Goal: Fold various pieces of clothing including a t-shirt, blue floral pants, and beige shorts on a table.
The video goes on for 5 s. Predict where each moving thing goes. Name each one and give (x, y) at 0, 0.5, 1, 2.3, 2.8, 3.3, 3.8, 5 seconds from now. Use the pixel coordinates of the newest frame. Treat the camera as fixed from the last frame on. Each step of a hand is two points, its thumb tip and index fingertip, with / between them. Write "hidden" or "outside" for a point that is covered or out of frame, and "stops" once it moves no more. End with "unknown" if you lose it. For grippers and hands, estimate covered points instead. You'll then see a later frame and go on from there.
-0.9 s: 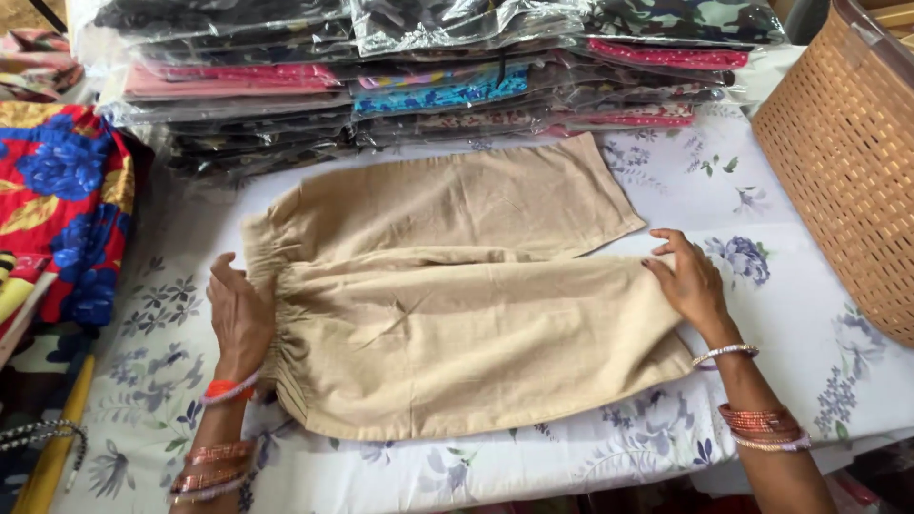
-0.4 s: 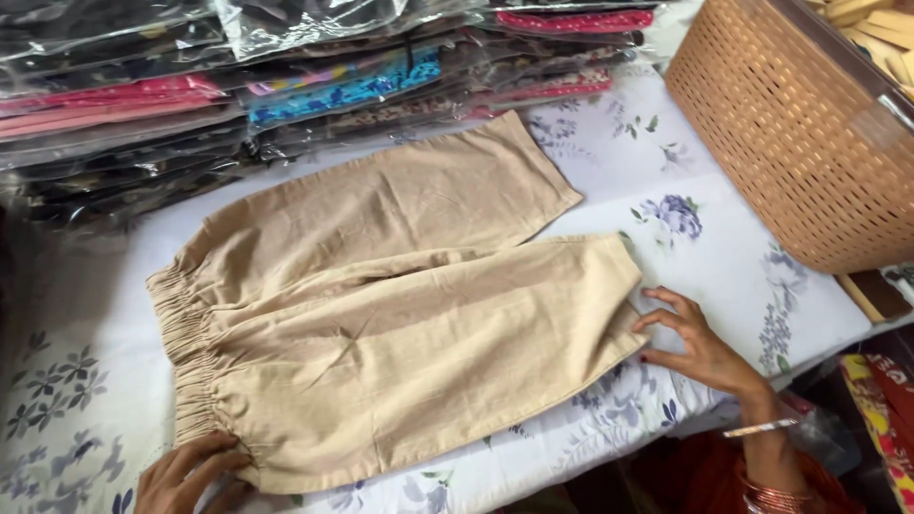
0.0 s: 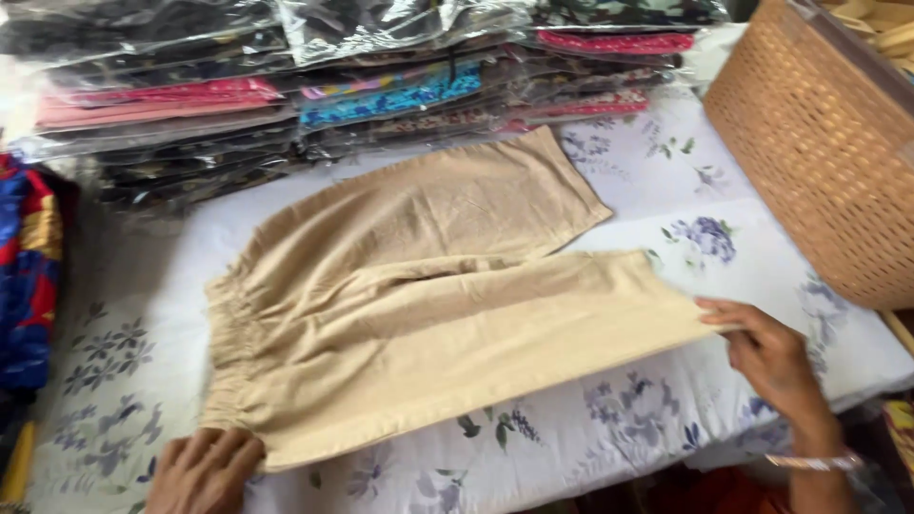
beige shorts: (436, 293) (446, 311) (436, 318) (437, 308) (434, 310) stops
left hand: (236, 468)/(259, 436) (277, 478)/(281, 450) (266, 285)/(239, 280) (405, 298)/(404, 274) (400, 275)/(393, 272) (404, 291)/(389, 256) (376, 465)/(321, 393) (404, 426)/(393, 382)
right hand: (723, 332)/(708, 321) (763, 352)/(741, 351) (577, 208)/(595, 181) (539, 275)/(543, 268) (623, 289)/(630, 271) (642, 270)/(650, 238) (559, 338)/(564, 282) (600, 365)/(618, 305)

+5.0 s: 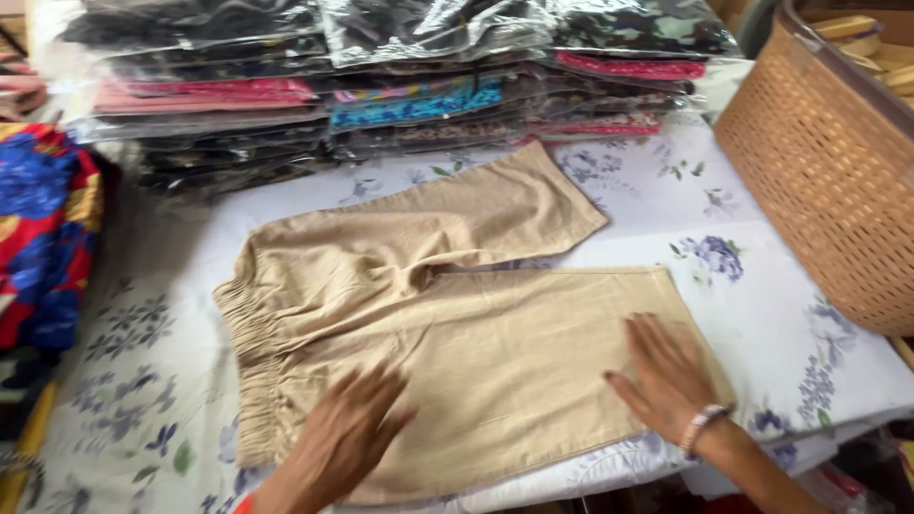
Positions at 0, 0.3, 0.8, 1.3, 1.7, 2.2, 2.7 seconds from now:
left hand: (411, 423)/(402, 381) (461, 347)/(455, 300) (438, 364)/(430, 307) (328, 406)/(297, 350) (407, 507)/(414, 455) (338, 498)/(325, 494) (397, 397)/(387, 355)
right hand: (606, 379)/(625, 321) (498, 363)/(496, 303) (616, 290)/(630, 250) (601, 305)/(624, 260) (516, 438)/(512, 366) (598, 368)/(622, 312) (424, 411)/(419, 342)

